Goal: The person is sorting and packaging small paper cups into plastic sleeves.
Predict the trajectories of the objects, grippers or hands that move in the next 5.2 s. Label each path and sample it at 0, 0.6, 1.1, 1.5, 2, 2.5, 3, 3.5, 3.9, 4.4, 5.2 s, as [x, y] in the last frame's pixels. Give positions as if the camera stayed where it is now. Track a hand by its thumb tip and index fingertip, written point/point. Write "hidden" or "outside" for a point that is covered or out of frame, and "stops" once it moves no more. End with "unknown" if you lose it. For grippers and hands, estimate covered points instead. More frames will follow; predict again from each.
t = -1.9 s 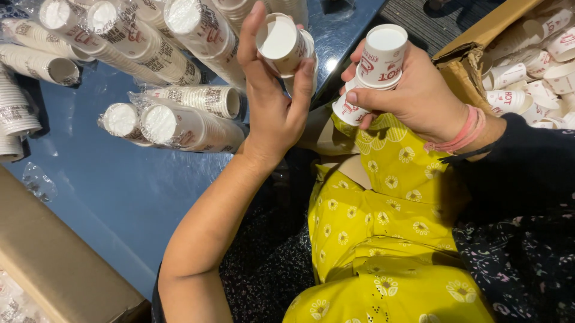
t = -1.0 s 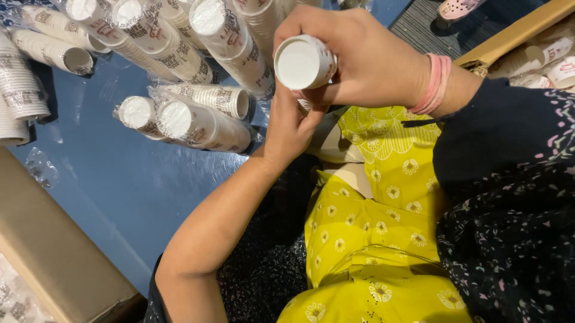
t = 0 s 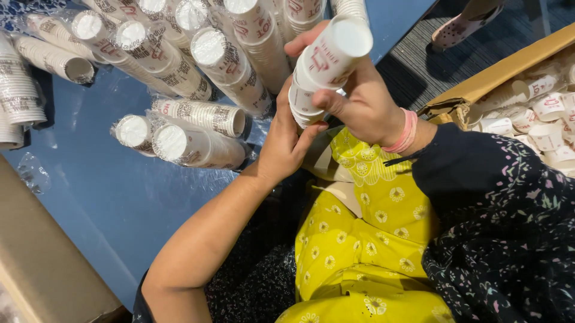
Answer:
bunch of white paper cups with red print: [327, 65] [297, 87] [293, 74] [293, 75] [305, 56] stops
left hand: [321, 124]/[295, 74] [314, 119]/[271, 67] [311, 115]/[283, 70] [309, 117]/[283, 69] [314, 117]/[291, 71] [318, 115]/[293, 73] [329, 125]/[275, 72] [346, 142]/[293, 103] [359, 174]/[364, 207] [359, 169]/[374, 189] [331, 175]/[339, 97]
right hand: [318, 105]/[306, 49] [300, 115]/[286, 69] [304, 108]/[291, 57] [304, 109]/[290, 57] [299, 150]/[298, 149] [303, 199]/[271, 224] outside [502, 155]/[501, 135] [531, 119]/[528, 99] [533, 145]/[539, 125] [409, 102]/[397, 85]

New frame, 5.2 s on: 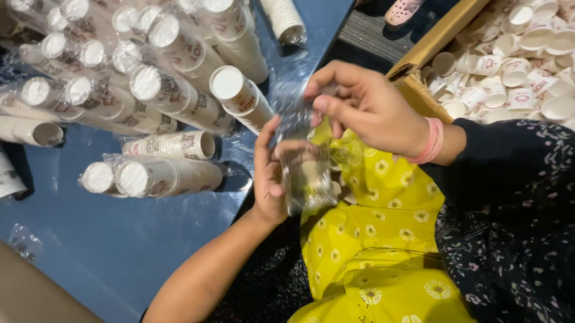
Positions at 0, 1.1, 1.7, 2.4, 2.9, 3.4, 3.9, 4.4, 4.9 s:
clear printed plastic sleeve: [304, 153] [340, 198] [343, 186] [346, 209] [292, 167] [300, 159] [132, 141] [219, 111] [247, 65]
left hand: [278, 188]/[272, 118] [280, 165]/[290, 159] [279, 160]/[281, 144] [266, 153]/[277, 148] [197, 116]/[208, 105] [188, 118]/[205, 110] [192, 127]/[206, 118] [202, 128]/[210, 125] [205, 106]/[220, 105]
right hand: [323, 107]/[309, 96] [311, 138]/[295, 119] [287, 155]/[267, 139] [313, 155]/[317, 144] [255, 89]/[255, 79] [245, 85]/[248, 77] [248, 143]/[225, 104] [251, 114]/[239, 94] [250, 88]/[241, 77]

